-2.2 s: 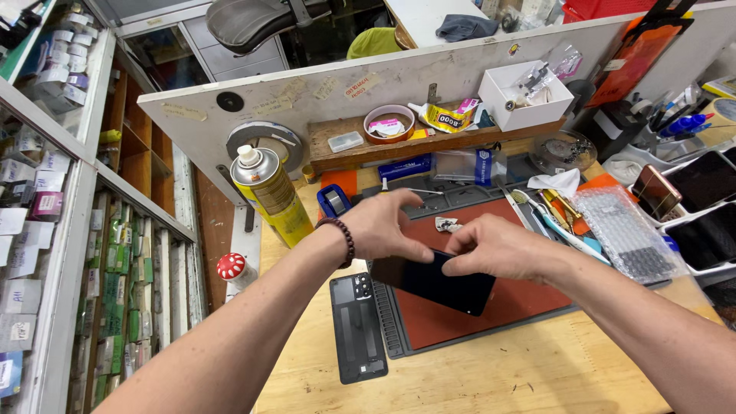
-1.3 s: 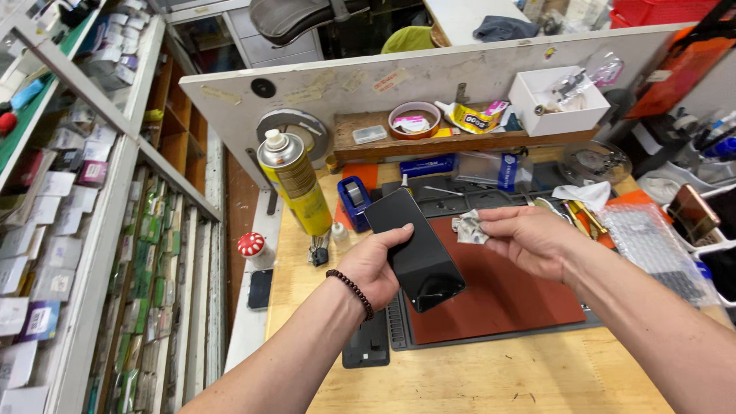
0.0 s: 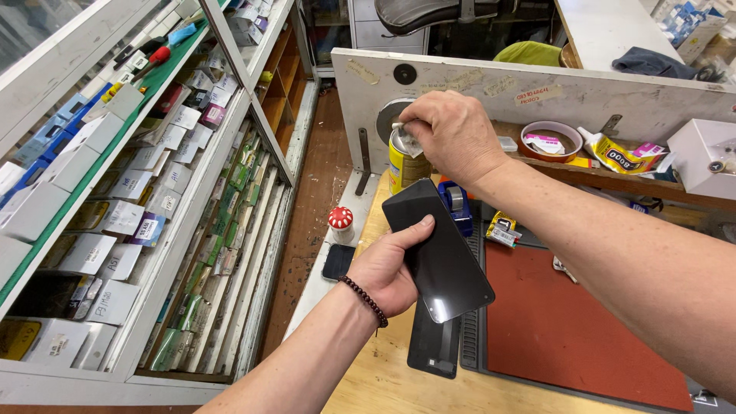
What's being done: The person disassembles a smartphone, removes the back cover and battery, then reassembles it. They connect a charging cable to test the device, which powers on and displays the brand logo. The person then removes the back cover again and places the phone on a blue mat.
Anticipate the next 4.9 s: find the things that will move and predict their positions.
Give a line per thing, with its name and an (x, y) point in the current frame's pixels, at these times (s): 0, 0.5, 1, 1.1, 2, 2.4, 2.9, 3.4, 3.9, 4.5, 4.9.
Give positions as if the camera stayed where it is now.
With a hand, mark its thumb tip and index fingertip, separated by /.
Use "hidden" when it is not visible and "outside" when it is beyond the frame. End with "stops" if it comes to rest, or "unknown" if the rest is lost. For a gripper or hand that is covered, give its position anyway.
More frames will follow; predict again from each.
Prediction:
black smartphone without back cover: (438, 250) (442, 258) (452, 245) (468, 265) (451, 252) (431, 241) (432, 255) (455, 278) (491, 259) (483, 239) (465, 230)
stained white cleaning cloth: (405, 136) (446, 129) (472, 240) (472, 199) (457, 199) (517, 275) (479, 244) (480, 205) (521, 181) (521, 230) (520, 263)
left hand: (428, 219)/(437, 216) (434, 225)/(447, 225) (450, 211)/(467, 211) (464, 225)/(480, 224) (446, 216)/(463, 213) (423, 209)/(436, 212) (428, 222)/(445, 227) (462, 250)/(479, 244) (505, 238)/(515, 228) (489, 213)/(495, 207) (463, 204)/(468, 205)
right hand: (407, 125)/(407, 121) (449, 114)/(451, 103) (476, 219)/(477, 215) (479, 189)/(481, 184) (463, 187)/(466, 179) (523, 254)/(513, 252) (499, 235)/(494, 222) (480, 198)/(480, 189) (537, 186)/(537, 174) (514, 248)/(516, 237) (522, 261)/(524, 250)

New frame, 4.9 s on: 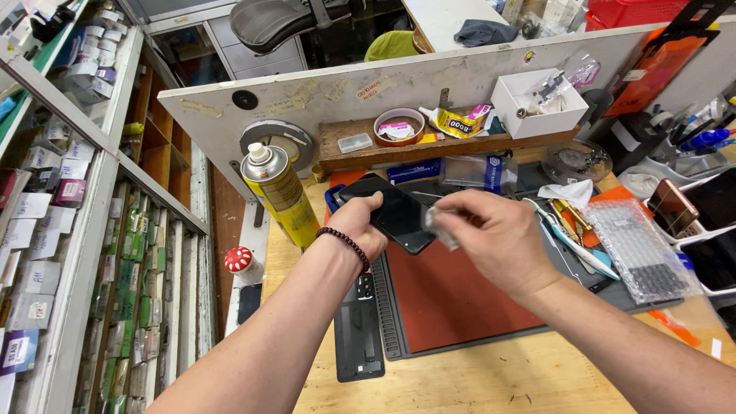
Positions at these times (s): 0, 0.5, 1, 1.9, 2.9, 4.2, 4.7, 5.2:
black smartphone without back cover: (391, 213) (392, 218) (403, 215) (396, 220) (409, 206) (428, 272) (427, 279) (450, 303)
stained white cleaning cloth: (438, 227) (416, 227) (460, 209) (518, 252) hidden (528, 278) stops
left hand: (380, 190)/(386, 189) (376, 200)/(385, 203) (374, 204)/(381, 204) (376, 212)/(387, 211) (390, 193)/(395, 190) (413, 259)/(419, 258) (402, 244)/(411, 246) (424, 264)/(430, 270)
right hand: (439, 224)/(438, 214) (422, 245)/(421, 235) (464, 220)/(465, 209) (513, 231)/(520, 229) (443, 225)/(441, 219) (444, 272)/(437, 274) (443, 284)/(434, 286) (465, 307)/(461, 314)

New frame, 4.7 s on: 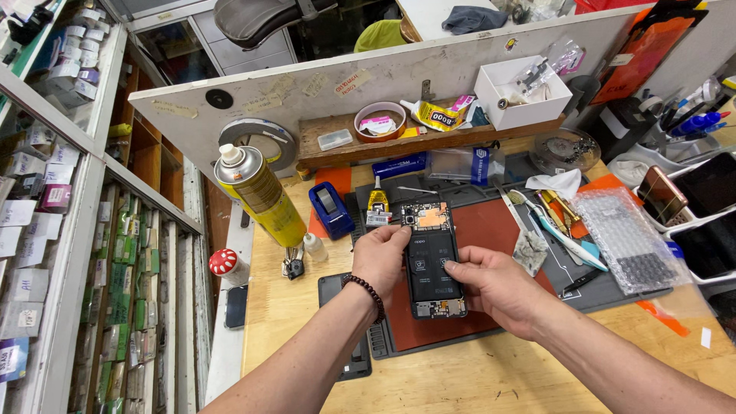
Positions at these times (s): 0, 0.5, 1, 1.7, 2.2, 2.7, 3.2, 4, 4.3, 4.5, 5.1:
black smartphone without back cover: (432, 260) (455, 282) (450, 275) (392, 267) (427, 257) (469, 258) (458, 259) (436, 252) (433, 250) (421, 253) (426, 259)
small crumpled dirty wipe: (454, 216) (454, 216) (438, 222) (415, 231) (500, 211) stops
left hand: (406, 227)/(415, 229) (429, 246)/(435, 252) (424, 239)/(431, 246) (379, 251)/(385, 247) (407, 238)/(420, 236) (445, 248)/(465, 236) (442, 247)/(448, 245) (421, 243)/(428, 240) (412, 239)/(399, 241) (420, 233)/(418, 233) (424, 240)/(423, 231)
right hand: (448, 263)/(439, 266) (471, 285)/(466, 292) (467, 279)/(460, 284) (418, 236)/(416, 219) (454, 235)/(445, 244) (489, 252)/(477, 254) (477, 254)/(468, 256) (451, 226)/(445, 231) (438, 250)/(435, 244) (433, 253)/(428, 246) (437, 255)/(431, 249)

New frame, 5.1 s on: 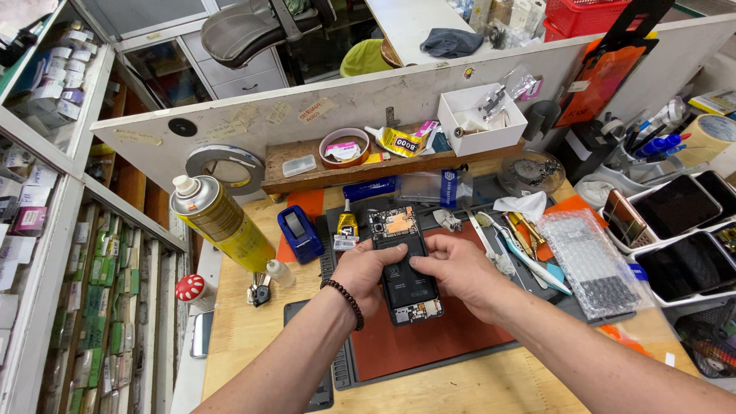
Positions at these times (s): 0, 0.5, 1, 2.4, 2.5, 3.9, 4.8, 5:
black smartphone without back cover: (405, 265) (420, 263) (422, 257) (419, 270) (420, 270) (417, 271) (392, 223) (400, 229)
left hand: (403, 245)/(402, 237) (410, 241)/(415, 236) (405, 247)/(400, 248) (398, 250)/(402, 239) (398, 250)/(404, 239) (406, 257)/(409, 253) (402, 220)/(411, 225) (389, 217)/(399, 216)
right hand: (415, 260)/(410, 255) (431, 257)/(425, 253) (430, 258)/(426, 246) (426, 264)/(421, 262) (427, 263)/(421, 262) (422, 259)/(418, 261) (402, 260)/(414, 241) (420, 237)/(426, 219)

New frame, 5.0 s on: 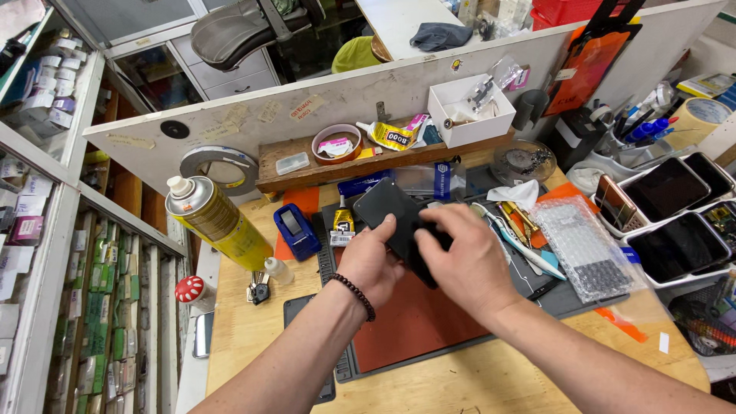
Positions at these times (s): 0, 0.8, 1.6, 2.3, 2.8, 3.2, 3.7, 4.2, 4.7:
black smartphone without back cover: (401, 228) (417, 230) (387, 221) (415, 236) (424, 245) (438, 235) (437, 234) (402, 232) (391, 232)
left hand: (389, 216)/(399, 215) (405, 209)/(414, 209) (378, 213)/(379, 210) (408, 226)/(411, 217) (415, 233)/(416, 226) (430, 223)/(431, 214) (430, 224)/(433, 217) (394, 223)/(393, 215) (383, 223)/(384, 215)
right hand: (422, 235)/(427, 217) (430, 217)/(431, 220) (413, 259)/(433, 221) (423, 233)/(419, 230) (433, 232)/(426, 233) (458, 216)/(448, 224) (452, 224)/(449, 224) (415, 222)/(413, 222) (402, 220)/(396, 218)

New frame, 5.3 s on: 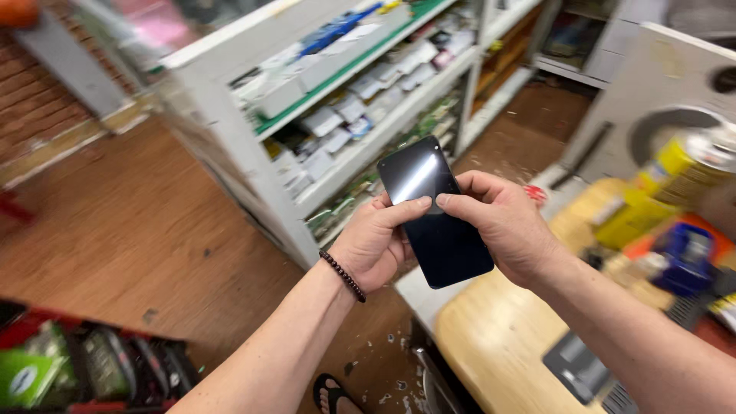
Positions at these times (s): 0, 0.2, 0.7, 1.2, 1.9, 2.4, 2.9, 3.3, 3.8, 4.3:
black smartphone without back cover: (436, 213) (314, 214) (125, 228) outside outside outside outside outside outside outside
left hand: (424, 200)/(426, 187) (296, 209)/(301, 197) (98, 224)/(107, 214) outside outside outside outside outside outside outside
right hand: (444, 199)/(438, 194) (317, 200)/(313, 199) (117, 211)/(121, 212) outside outside outside outside outside outside outside

